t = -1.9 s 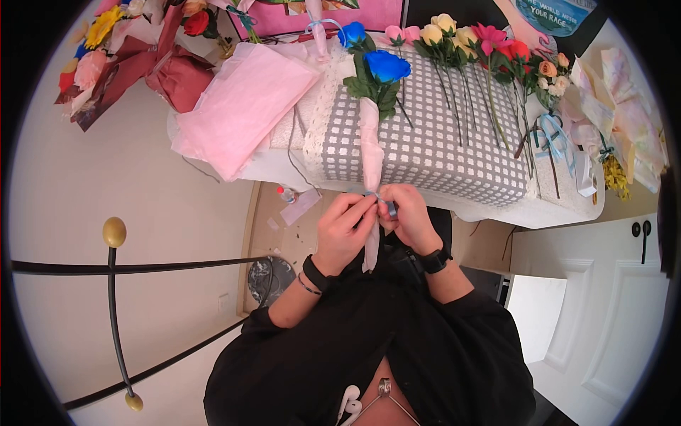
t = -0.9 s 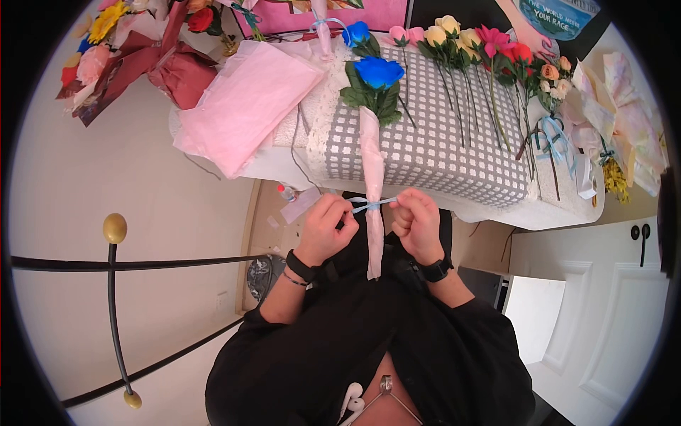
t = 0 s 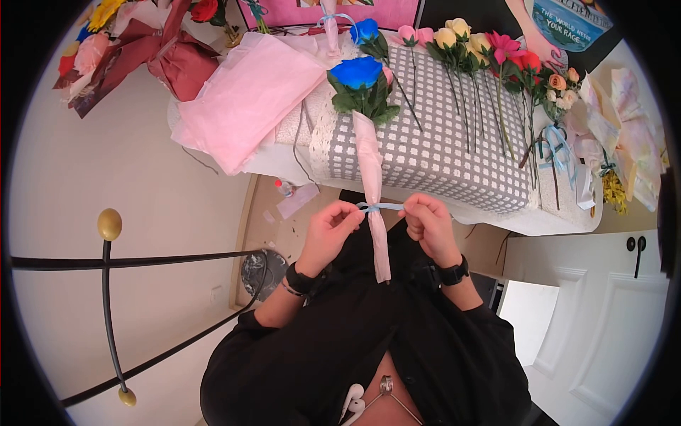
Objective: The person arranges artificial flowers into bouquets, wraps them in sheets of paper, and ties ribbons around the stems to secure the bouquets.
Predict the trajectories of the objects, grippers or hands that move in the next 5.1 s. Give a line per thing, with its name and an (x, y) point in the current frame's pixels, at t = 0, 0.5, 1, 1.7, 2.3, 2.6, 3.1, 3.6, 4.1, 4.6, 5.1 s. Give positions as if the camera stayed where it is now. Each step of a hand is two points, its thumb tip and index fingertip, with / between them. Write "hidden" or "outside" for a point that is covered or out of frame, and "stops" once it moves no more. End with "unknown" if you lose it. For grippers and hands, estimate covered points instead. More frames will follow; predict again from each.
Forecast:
three-rose bouquet wrapped in pink paper: (367, 143) (370, 147) (367, 146) (326, 131) (360, 134) (374, 136) (381, 133) (494, 129) (533, 89) outside outside
light blue ribbon: (373, 208) (377, 218) (382, 220) (373, 220) (364, 221) (371, 234) (376, 229) (429, 234) (490, 208) (381, 26) (378, 21)
single blue rose: (376, 47) (376, 47) (376, 47) (376, 47) (376, 47) (376, 47) (376, 47) (378, 46) (396, 42) (324, 82) (324, 81)
left hand: (357, 214)/(360, 212) (355, 220)/(348, 233) (359, 214)/(360, 216) (369, 171)/(372, 169) (370, 188)/(358, 134) (376, 175)/(363, 133) (388, 165)/(373, 125) (396, 63)/(378, 78) (393, 63)/(379, 78) (335, 105)/(328, 124) (336, 107)/(328, 125)
right hand: (409, 203)/(404, 214) (425, 206)/(423, 215) (409, 197)/(408, 185) (360, 204)/(359, 180) (371, 204)/(362, 187) (375, 211)/(365, 201) (366, 197)/(366, 182) (437, 190)/(437, 168) (500, 141)/(509, 119) outside outside

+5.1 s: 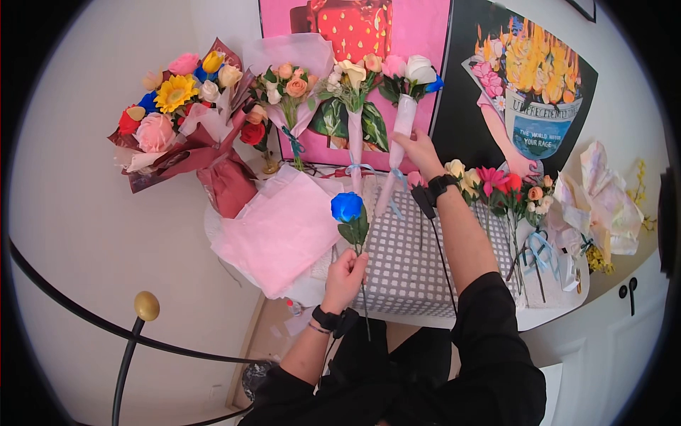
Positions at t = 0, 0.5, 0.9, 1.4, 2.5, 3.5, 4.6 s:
three-rose bouquet wrapped in pink paper: (405, 115) (417, 106) (399, 112) (403, 115) (415, 141) stops
single blue rose: (353, 229) (354, 229) (355, 229) (355, 229) (369, 230) (375, 233) (453, 212)
right hand: (393, 135)/(399, 132) (405, 129)/(416, 124) (392, 133)/(399, 130) (388, 132)/(397, 133) (436, 219)/(441, 226) (447, 220)/(447, 222) (456, 261)/(455, 266)

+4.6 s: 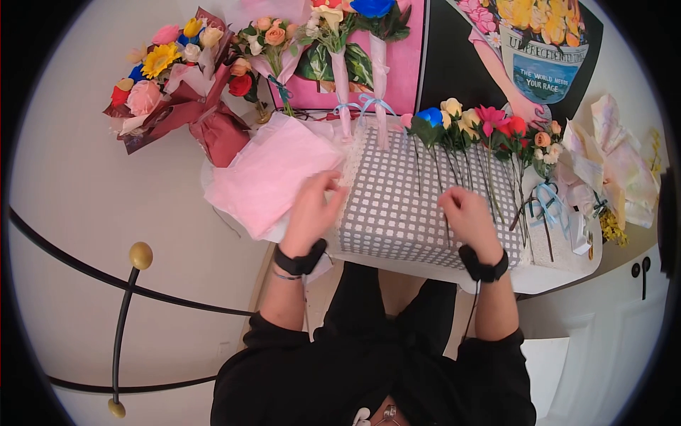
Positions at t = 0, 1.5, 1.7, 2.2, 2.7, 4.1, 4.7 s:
single blue rose: (430, 134) (387, 134) stops
pink wrapping paper sheet: (273, 174) (385, 196) (398, 213) (412, 211) (415, 213) (383, 210) (372, 215)
left hand: (344, 193)/(341, 179) (414, 245)/(419, 227) (434, 266)/(439, 245) (385, 260)/(392, 222) (401, 276)/(407, 228) (308, 198)/(315, 186) (301, 178)/(306, 167)
right hand: (444, 196)/(444, 203) (424, 229)/(415, 228) (443, 230)/(433, 238) (455, 215)/(451, 212) (450, 223)/(450, 231) (478, 233)/(474, 207) (442, 249)/(435, 229)

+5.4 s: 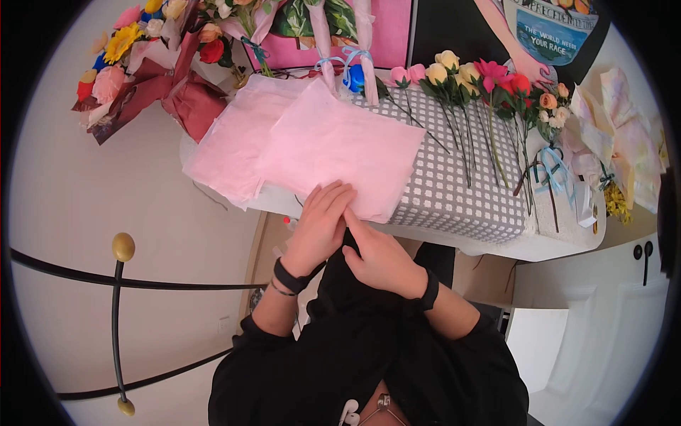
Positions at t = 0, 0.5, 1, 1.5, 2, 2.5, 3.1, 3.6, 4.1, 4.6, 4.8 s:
pink wrapping paper sheet: (340, 152) (345, 146) (339, 146) (339, 150) (337, 150) (341, 180) (456, 159) (467, 158) (466, 154) stops
left hand: (337, 214)/(351, 194) (324, 197)/(333, 190) (335, 217)/(336, 202) (330, 224)/(329, 211) (331, 219)/(330, 208) (334, 240)/(329, 242) (424, 227)/(433, 223) (448, 218)/(456, 211) (448, 215)/(455, 208) (436, 212)/(453, 202) (435, 212)/(446, 204)
right hand: (348, 249)/(349, 204) (371, 227)/(368, 200) (348, 211)/(349, 207) (342, 208)/(337, 196) (345, 242)/(331, 203) (394, 223)/(380, 196) (505, 208)/(493, 181) (468, 240)/(472, 215) (472, 220)/(472, 216) (467, 218)/(468, 202) (467, 216)/(468, 203)

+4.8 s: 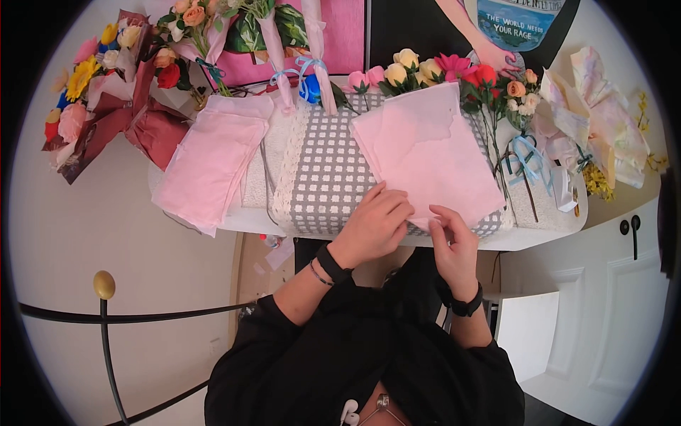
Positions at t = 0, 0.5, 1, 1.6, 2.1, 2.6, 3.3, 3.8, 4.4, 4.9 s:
pink wrapping paper sheet: (427, 155) (426, 155) (423, 152) (429, 151) (427, 148) (424, 152) (427, 152) (427, 152) (427, 154) (441, 159)
left hand: (402, 221)/(412, 212) (413, 220)/(425, 204) (421, 216)/(423, 210) (427, 209)/(437, 195) (431, 205)/(432, 198) (428, 208)/(428, 200) (426, 206)/(427, 194) (429, 205)/(426, 198) stops
right hand: (436, 222)/(436, 208) (444, 207)/(439, 193) (440, 228)/(442, 217) (440, 216)/(446, 213) (450, 220)/(460, 212) (448, 222)/(456, 214) (455, 210)/(458, 206) (446, 206)/(444, 199) (451, 212)/(449, 202) (446, 209)/(448, 200)

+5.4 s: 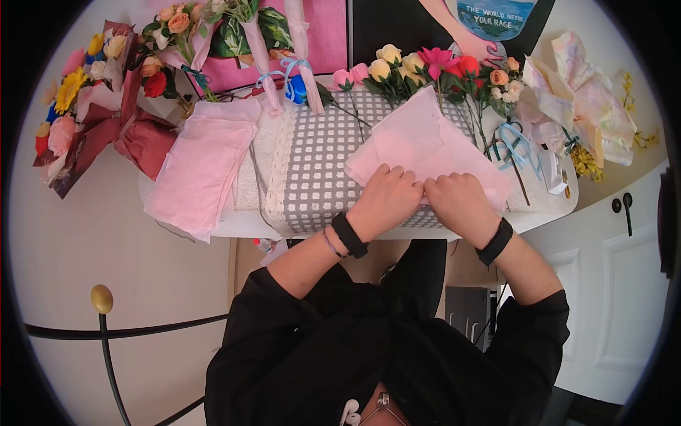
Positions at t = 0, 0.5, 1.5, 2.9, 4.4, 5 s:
pink wrapping paper sheet: (425, 146) (418, 148) (407, 151) (411, 145) (417, 146) (418, 148)
left hand: (415, 204)/(412, 193) (413, 201)/(403, 198) (378, 204)/(388, 200) (408, 202)/(418, 186) (428, 204)/(426, 194) (423, 201)/(423, 188)
right hand: (437, 200)/(440, 195) (441, 209)/(444, 202) (444, 221)/(444, 217) (456, 192)/(448, 185) (447, 208)/(446, 194) (448, 206)/(447, 200)

